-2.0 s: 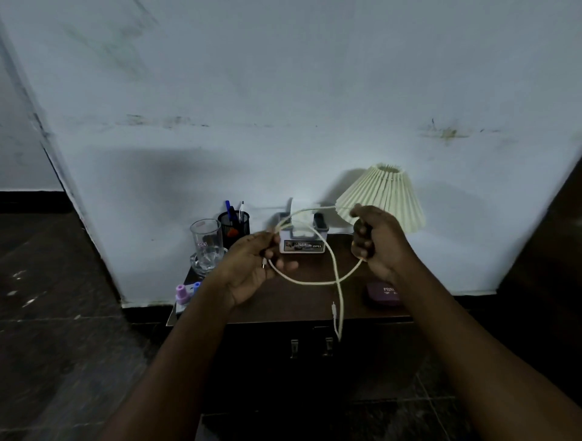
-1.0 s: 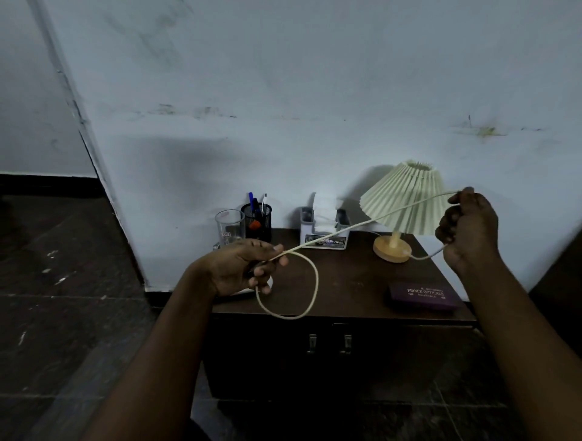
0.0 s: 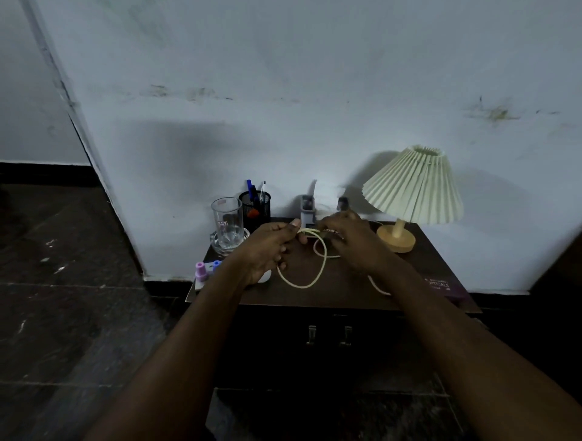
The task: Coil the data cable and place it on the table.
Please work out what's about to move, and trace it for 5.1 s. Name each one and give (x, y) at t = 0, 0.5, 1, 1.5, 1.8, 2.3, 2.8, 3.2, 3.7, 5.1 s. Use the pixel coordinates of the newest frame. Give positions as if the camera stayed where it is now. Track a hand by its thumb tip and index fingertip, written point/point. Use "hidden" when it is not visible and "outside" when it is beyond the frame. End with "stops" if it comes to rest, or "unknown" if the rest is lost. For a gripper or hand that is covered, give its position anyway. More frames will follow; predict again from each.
cream data cable: (311, 255) (288, 214) (293, 228) (307, 244) (296, 216) (313, 259) (307, 235) (302, 225) (313, 243) (317, 240)
left hand: (300, 219)/(305, 241) (267, 201)/(277, 202) (293, 211)/(302, 219) (300, 220)/(298, 236) (273, 200)/(279, 205) (314, 221)/(315, 238) (289, 204)/(282, 223) (280, 205)/(290, 220) (302, 218)/(315, 233) (305, 219)/(304, 231)
right hand: (327, 236)/(314, 228) (325, 231)/(323, 224) (303, 241)/(288, 231) (345, 228)/(345, 227) (345, 228)/(335, 228) (305, 237)/(308, 222) (336, 219)/(328, 218) (320, 214)/(312, 226) (323, 224)/(315, 233) (322, 229)/(313, 237)

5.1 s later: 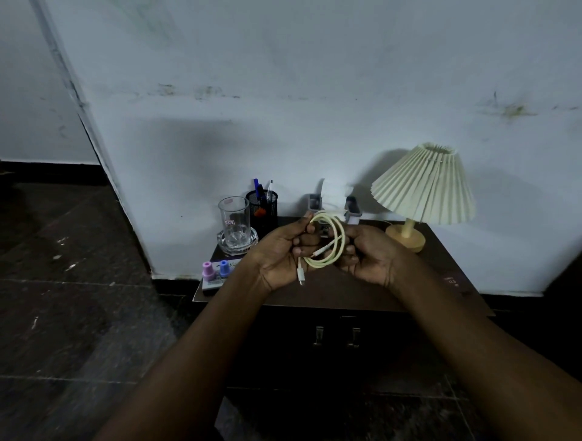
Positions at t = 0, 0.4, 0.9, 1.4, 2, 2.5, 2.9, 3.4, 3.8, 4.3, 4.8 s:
cream data cable: (325, 240) (320, 236) (309, 237) (306, 227) (309, 227) (309, 234) (323, 227) (332, 223) (332, 239) (331, 222) (324, 222)
left hand: (313, 219)/(312, 232) (300, 215)/(305, 229) (292, 215)/(305, 227) (288, 204)/(280, 229) (291, 204)/(297, 222) (293, 207)/(312, 224) (301, 217)/(311, 221) (305, 230)/(317, 221) (299, 230)/(300, 227) (304, 227)/(309, 218) (319, 214)/(296, 189)
right hand: (330, 229)/(320, 237) (341, 203)/(329, 236) (317, 234)/(310, 231) (341, 220)/(339, 218) (325, 220)/(318, 216) (328, 229)/(309, 234) (329, 224)/(328, 210) (347, 205)/(340, 209) (338, 215)/(341, 236) (342, 215)/(341, 217) (340, 208)/(332, 222)

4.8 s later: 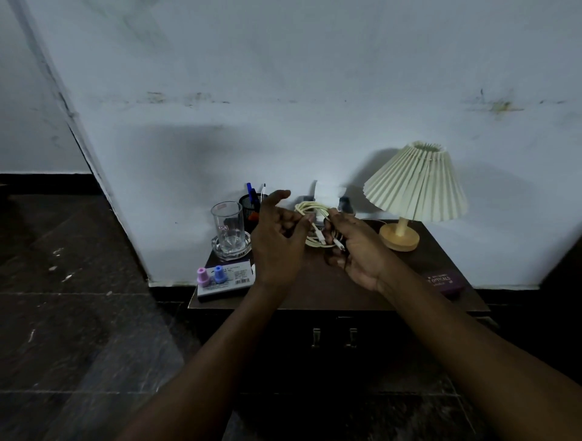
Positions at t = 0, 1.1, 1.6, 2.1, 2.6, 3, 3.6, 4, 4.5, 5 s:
cream data cable: (316, 225) (327, 221) (314, 224) (328, 233) (329, 245) (325, 260) (312, 246) (309, 243) (320, 255) (325, 277)
left hand: (310, 216)/(286, 193) (304, 233)/(310, 231) (304, 225)/(284, 224) (309, 240)/(313, 225) (316, 250)/(306, 217) (327, 244)/(330, 256) (306, 229)/(300, 246) (297, 226)/(296, 241) (310, 240)/(304, 259) (314, 271)/(310, 275)
right hand: (331, 210)/(323, 224) (345, 205)/(343, 226) (330, 211)/(328, 229) (341, 210)/(339, 216) (339, 255)/(338, 232) (340, 249)/(325, 247) (334, 241)/(327, 238) (326, 247)/(333, 250) (327, 256)/(326, 255) (334, 268)/(336, 262)

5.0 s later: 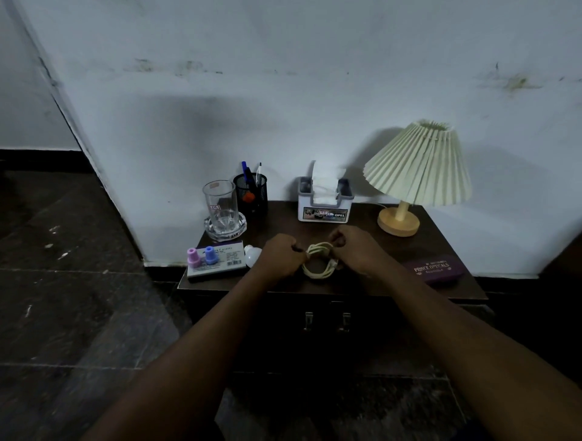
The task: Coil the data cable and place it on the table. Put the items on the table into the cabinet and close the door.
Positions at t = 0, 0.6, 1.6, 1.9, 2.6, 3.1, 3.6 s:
brown wooden cabinet door: (279, 336) (279, 336) (279, 336) (279, 336) outside outside outside
left hand: (308, 254)/(304, 258) (303, 258)/(299, 258) (298, 289)/(299, 298) (294, 333)/(290, 328) (262, 397)/(277, 419) (226, 386)/(209, 340) (158, 413)/(168, 360)
right hand: (330, 252)/(331, 245) (333, 252)/(329, 253) (329, 288)/(326, 290) (315, 344)/(311, 337) (294, 416)/(302, 407) outside outside/(132, 422)

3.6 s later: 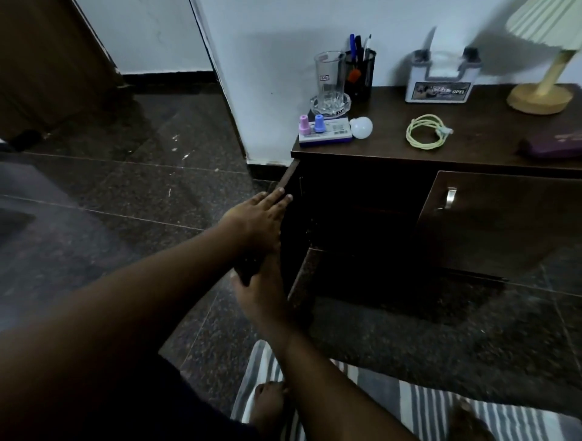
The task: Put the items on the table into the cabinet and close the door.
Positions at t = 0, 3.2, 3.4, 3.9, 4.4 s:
purple glasses case: (555, 145) (555, 145) (568, 146) (509, 191) (513, 194)
brown wooden cabinet door: (286, 227) (262, 229) stops
left hand: (282, 232)/(287, 202) (528, 200)/(534, 171) (531, 165)/(539, 129) (488, 169)/(483, 162) (490, 197)/(486, 189)
right hand: (233, 271)/(263, 237) outside outside (523, 218)/(540, 196) (525, 217)/(539, 208)

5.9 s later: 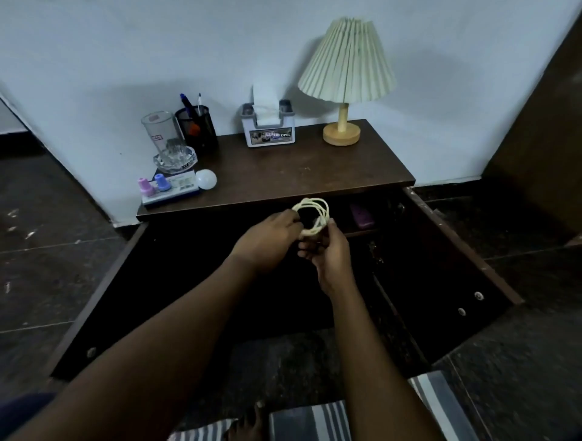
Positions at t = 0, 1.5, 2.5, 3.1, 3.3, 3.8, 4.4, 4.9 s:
cream data cable: (311, 216) (330, 213) (330, 213) (330, 213) (330, 213) (328, 217) (328, 215) (321, 216)
small white light bulb: (206, 179) hidden (305, 214) (324, 218) (323, 216) (303, 215) (307, 216) (307, 216)
left hand: (292, 238)/(294, 232) (209, 183)/(209, 173) (307, 218)/(307, 213) (330, 219)/(329, 218) (329, 217)/(326, 211) (311, 219)/(308, 210) (312, 220)/(306, 210) (215, 195)/(195, 181)
right hand: (326, 224)/(310, 227) (256, 183)/(250, 183) (315, 219)/(314, 213) (340, 227)/(337, 222) (337, 222)/(338, 222) (333, 234)/(327, 222) (329, 234)/(325, 217) (257, 205)/(253, 213)

